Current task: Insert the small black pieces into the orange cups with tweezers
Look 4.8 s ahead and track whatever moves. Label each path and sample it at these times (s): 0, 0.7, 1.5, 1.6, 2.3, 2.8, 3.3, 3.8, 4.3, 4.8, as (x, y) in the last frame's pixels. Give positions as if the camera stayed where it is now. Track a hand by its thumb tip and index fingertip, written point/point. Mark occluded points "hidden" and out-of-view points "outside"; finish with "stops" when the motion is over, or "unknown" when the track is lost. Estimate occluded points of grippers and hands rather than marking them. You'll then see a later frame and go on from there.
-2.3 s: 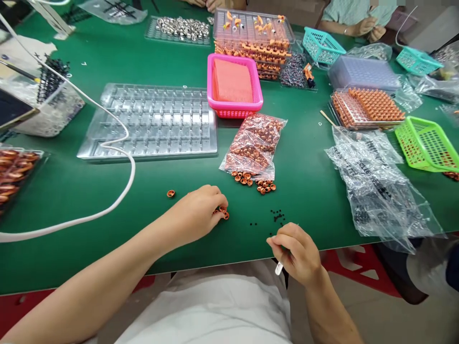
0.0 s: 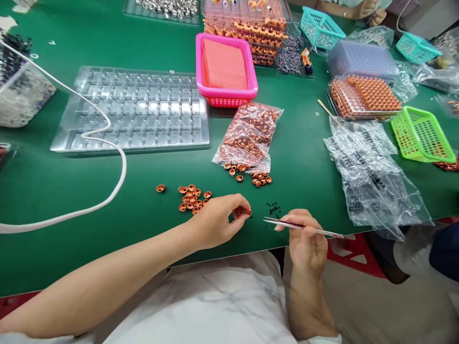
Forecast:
metal tweezers: (303, 227) (308, 228) (306, 228) (306, 228) (304, 229) (301, 231) (290, 233) (287, 234) (284, 240) hidden
right hand: (312, 229)/(290, 222) (295, 225)/(297, 219) (292, 225)/(293, 220) (292, 225)/(293, 221) (289, 224)/(290, 221) (287, 226)/(289, 223) (273, 228)/(275, 225) (270, 229)/(269, 225) (267, 233)/(266, 227) unknown

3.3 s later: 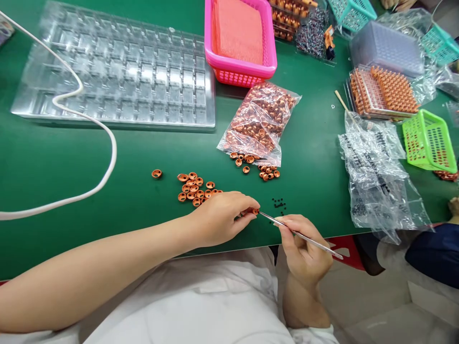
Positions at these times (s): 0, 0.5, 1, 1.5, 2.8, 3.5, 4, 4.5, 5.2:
metal tweezers: (300, 235) (297, 235) (293, 241) hidden (276, 263) (299, 268) (312, 266) (305, 257) (312, 257)
orange cup: (255, 210) (255, 212) (255, 211) (258, 215) (262, 235) (266, 232) (266, 232) (227, 197) hidden
left hand: (253, 213)/(257, 212) (252, 214)/(257, 213) (253, 214)/(256, 213) (256, 216)/(260, 217) (263, 235)/(266, 237) (264, 233)/(268, 233) (265, 235)/(268, 233) (226, 198)/(227, 199) (240, 164)/(245, 171)

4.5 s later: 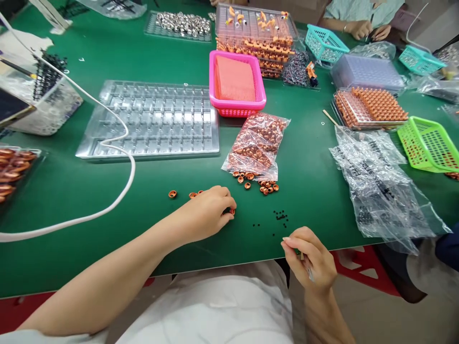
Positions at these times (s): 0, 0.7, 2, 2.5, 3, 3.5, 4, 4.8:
metal tweezers: (307, 266) (314, 265) (311, 229) (310, 229) (309, 230) (310, 238) (298, 243) (293, 250)
orange cup: hidden (249, 176) (259, 216) (257, 213) (256, 213) (258, 216) (259, 220) (259, 220)
left hand: (230, 212)/(232, 213) (241, 181)/(247, 186) (256, 219)/(262, 218) (255, 215)/(259, 213) (256, 214)/(259, 213) (255, 217)/(260, 218) (256, 220)/(263, 221) (256, 221)/(263, 221)
right hand: (286, 243)/(286, 243) (293, 244)/(293, 244) (300, 227)/(301, 222) (298, 226)/(299, 221) (297, 226)/(298, 222) (297, 233)/(298, 231) (283, 239)/(284, 234) (278, 244)/(277, 237)

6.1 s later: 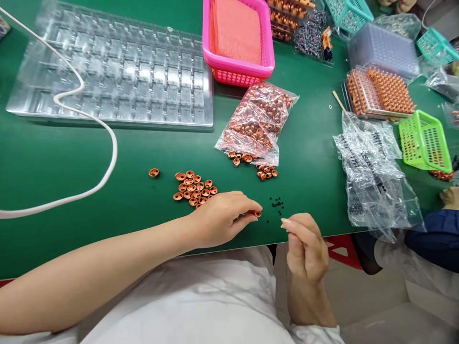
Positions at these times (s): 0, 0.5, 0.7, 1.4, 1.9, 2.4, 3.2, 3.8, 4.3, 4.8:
metal tweezers: (304, 247) (272, 251) (271, 253) (272, 256) (276, 260) (273, 257) (307, 263) (277, 263) stops
orange cup: (257, 213) (259, 226) (259, 226) (260, 230) (262, 230) (261, 231) (264, 231) (262, 236) stops
left hand: (256, 215)/(261, 214) (260, 224)/(263, 225) (260, 226)/(262, 226) (261, 227)/(264, 233) (262, 228)/(265, 233) (261, 228)/(265, 233) (263, 232)/(268, 232) (262, 235)/(267, 239) (264, 234)/(269, 239) (261, 236)/(265, 241)
right hand: (288, 235)/(282, 225) (268, 236)/(257, 229) (270, 238)/(258, 232) (270, 240)/(257, 238) (268, 238)/(261, 236) (268, 242)/(257, 237) (280, 236)/(280, 235) (277, 251)/(262, 243) (276, 249)/(264, 243) (272, 246)/(263, 244)

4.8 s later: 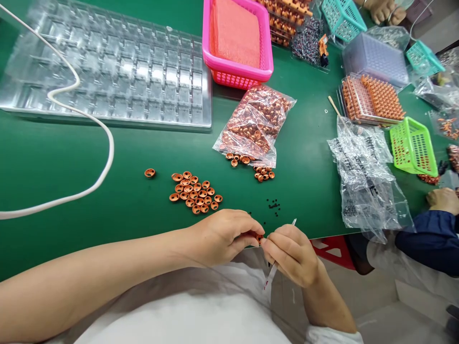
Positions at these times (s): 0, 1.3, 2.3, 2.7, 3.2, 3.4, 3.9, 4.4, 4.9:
right hand: (268, 248)/(260, 246) (265, 253)/(254, 251) (269, 250)/(260, 245) (271, 255)/(258, 249) (272, 256)/(257, 251) (269, 254)/(255, 250) (272, 259)/(256, 247) (268, 256)/(255, 249) (265, 255)/(255, 252)

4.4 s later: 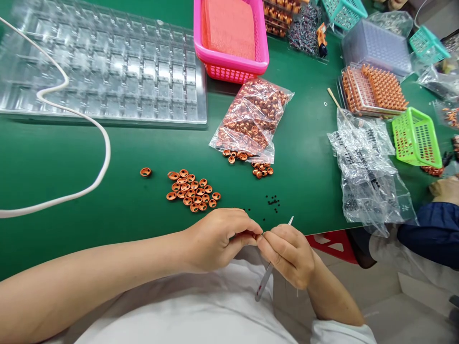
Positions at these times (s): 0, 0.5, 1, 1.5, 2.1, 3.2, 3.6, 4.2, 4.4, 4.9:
metal tweezers: (270, 268) (270, 267) (281, 267) (302, 262) (288, 269) (273, 272) (272, 271) stops
right hand: (267, 252)/(254, 245) (265, 251)/(254, 248) (266, 240)/(260, 238) (277, 237)/(277, 237) (270, 243)/(267, 244) (277, 264)/(258, 251) (275, 264)/(257, 250) (272, 259)/(255, 249) stops

